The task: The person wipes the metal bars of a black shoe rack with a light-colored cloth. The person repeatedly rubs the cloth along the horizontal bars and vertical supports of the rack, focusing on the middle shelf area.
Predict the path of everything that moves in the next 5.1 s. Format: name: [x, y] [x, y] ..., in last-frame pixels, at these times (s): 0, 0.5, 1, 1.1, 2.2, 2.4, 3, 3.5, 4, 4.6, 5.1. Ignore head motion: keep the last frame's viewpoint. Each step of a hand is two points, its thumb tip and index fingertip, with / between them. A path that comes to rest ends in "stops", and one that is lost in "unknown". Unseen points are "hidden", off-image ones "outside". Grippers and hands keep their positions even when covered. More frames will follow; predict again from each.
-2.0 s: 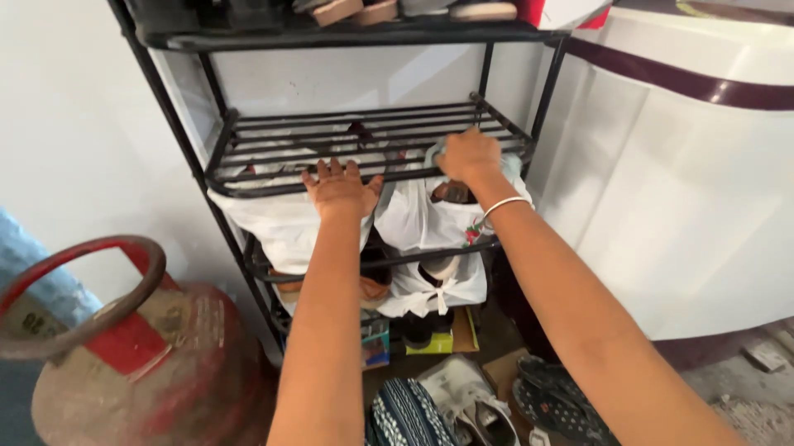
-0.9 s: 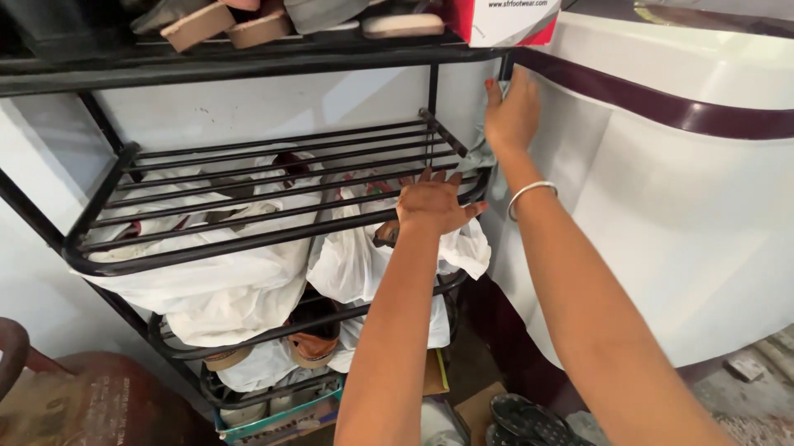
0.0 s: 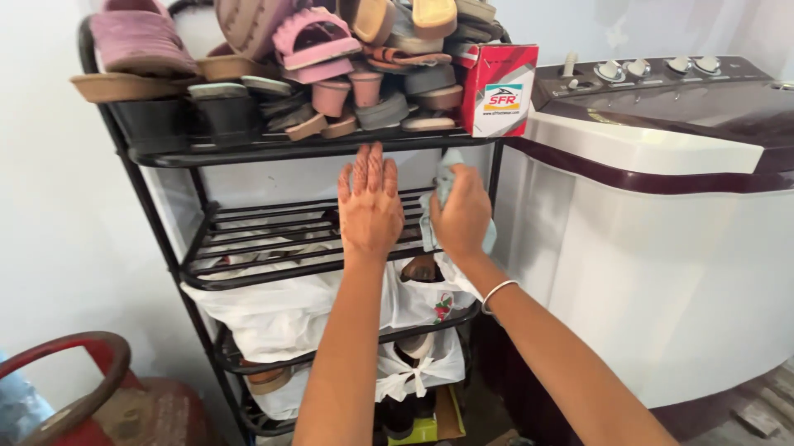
light blue-green cloth: [444, 198] [399, 209] [478, 187] [470, 194] [486, 191] [471, 192] [296, 196] [309, 213] [423, 196] [446, 195] [489, 194]
left hand: [394, 194]/[387, 162] [332, 200]/[317, 140] [340, 210]/[322, 143] [336, 209]/[323, 145] [358, 222]/[330, 142] [356, 227]/[335, 147] [219, 219]/[185, 156] [212, 215]/[196, 160] [341, 211]/[334, 144] [371, 223]/[356, 146] [375, 230]/[354, 147]
right hand: [435, 193]/[459, 165] [360, 180]/[354, 134] [423, 167]/[422, 130] [421, 170]/[424, 128] [436, 181]/[431, 131] [424, 185]/[419, 136] [232, 191]/[199, 149] [259, 196]/[222, 154] [410, 175]/[389, 136] [397, 183]/[391, 139] [441, 179]/[422, 137]

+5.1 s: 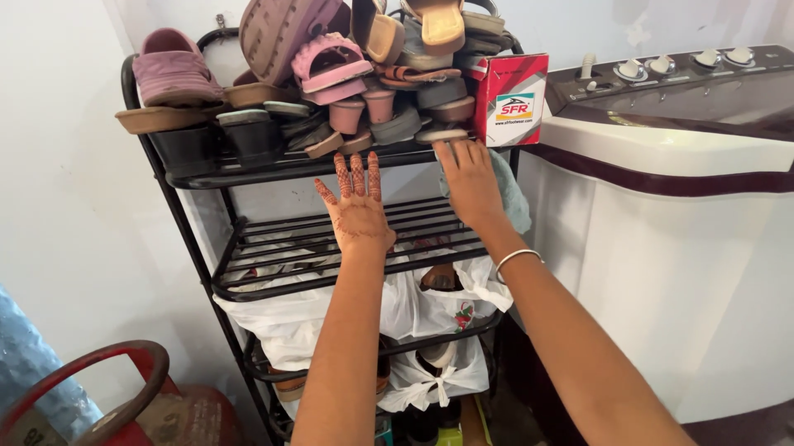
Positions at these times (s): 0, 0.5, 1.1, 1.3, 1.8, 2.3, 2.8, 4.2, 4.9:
light blue-green cloth: [506, 196] [384, 191] [406, 217] [374, 221] [396, 232] [385, 194] [403, 201] [355, 209] [304, 216]
left hand: [392, 233]/[370, 152] [328, 185]/[283, 152] [338, 228]/[300, 156] [326, 225]/[301, 155] [333, 215]/[305, 163] [384, 246]/[383, 201] [370, 221]/[345, 154] [311, 227]/[271, 162] [281, 229]/[245, 169]
right hand: [457, 181]/[437, 140] [396, 163]/[397, 122] [447, 185]/[448, 175] [404, 185]/[385, 183] [410, 176]/[404, 164] [400, 170]/[392, 167] [426, 155]/[424, 150] [370, 151]/[366, 154] [300, 159]/[294, 164]

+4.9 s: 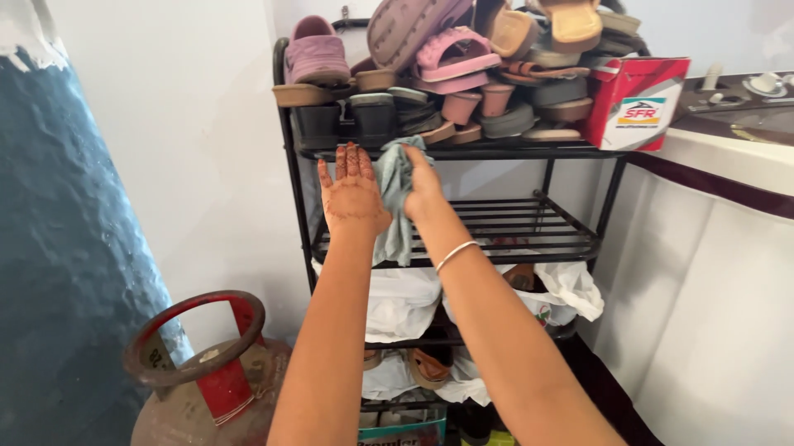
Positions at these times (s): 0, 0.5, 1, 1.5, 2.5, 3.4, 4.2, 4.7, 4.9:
light blue-green cloth: [395, 198] [510, 195] [496, 189] [386, 175] [527, 199] [458, 179] [509, 206] [490, 239] [480, 233]
left hand: [379, 206]/[356, 147] [484, 207]/[482, 147] [469, 207]/[464, 145] [372, 206]/[366, 158] [511, 224]/[509, 162] [454, 214]/[442, 143] stops
right hand: [400, 144]/[393, 149] [537, 138]/[531, 140] [532, 140]/[520, 143] [388, 142]/[388, 145] [535, 137]/[530, 143] [460, 137]/[456, 139] [529, 143]/[526, 150] [509, 184]/[521, 179] [488, 197]/[510, 183]

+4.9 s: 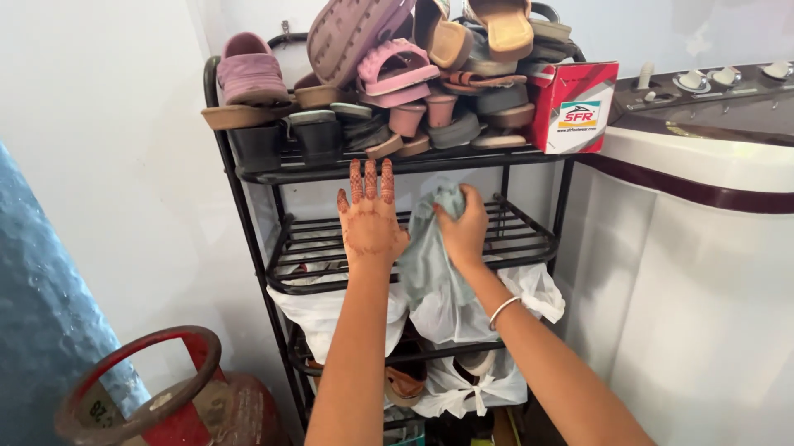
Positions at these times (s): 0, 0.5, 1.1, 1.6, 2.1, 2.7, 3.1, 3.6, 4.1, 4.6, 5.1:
light blue-green cloth: [431, 242] [443, 231] [507, 153] [483, 168] [448, 201] [361, 192] [450, 197] [431, 201] [494, 193] [420, 192] [500, 186]
left hand: [399, 227]/[384, 159] [394, 226]/[382, 160] [391, 228]/[382, 160] [393, 226]/[381, 159] [400, 207]/[384, 156] [348, 205]/[325, 159] [365, 229]/[331, 158] [375, 240]/[333, 157] [379, 243]/[350, 158] [374, 234]/[348, 159] [376, 245]/[346, 159]
right hand: [434, 205]/[454, 190] [448, 206]/[446, 188] [437, 151]/[423, 147] [414, 143]/[407, 141] [435, 138]/[430, 128] [365, 185]/[355, 168] [457, 164]/[454, 148] [422, 190]/[430, 150] [494, 173]/[483, 152] [390, 193]/[391, 156] [504, 172]/[494, 147]

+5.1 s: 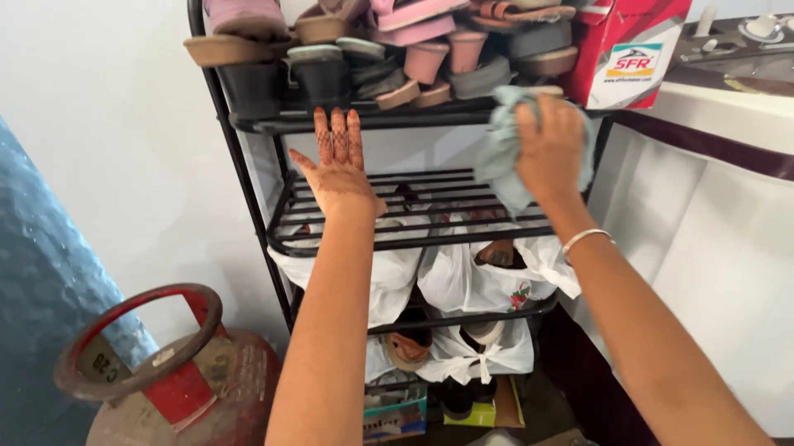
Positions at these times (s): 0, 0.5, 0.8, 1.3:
light blue-green cloth: [519, 149] [453, 163] [470, 158] [515, 148]
right hand: [524, 134]/[516, 104] [455, 136]/[465, 101] [479, 137]/[474, 105] [503, 134]/[517, 98]

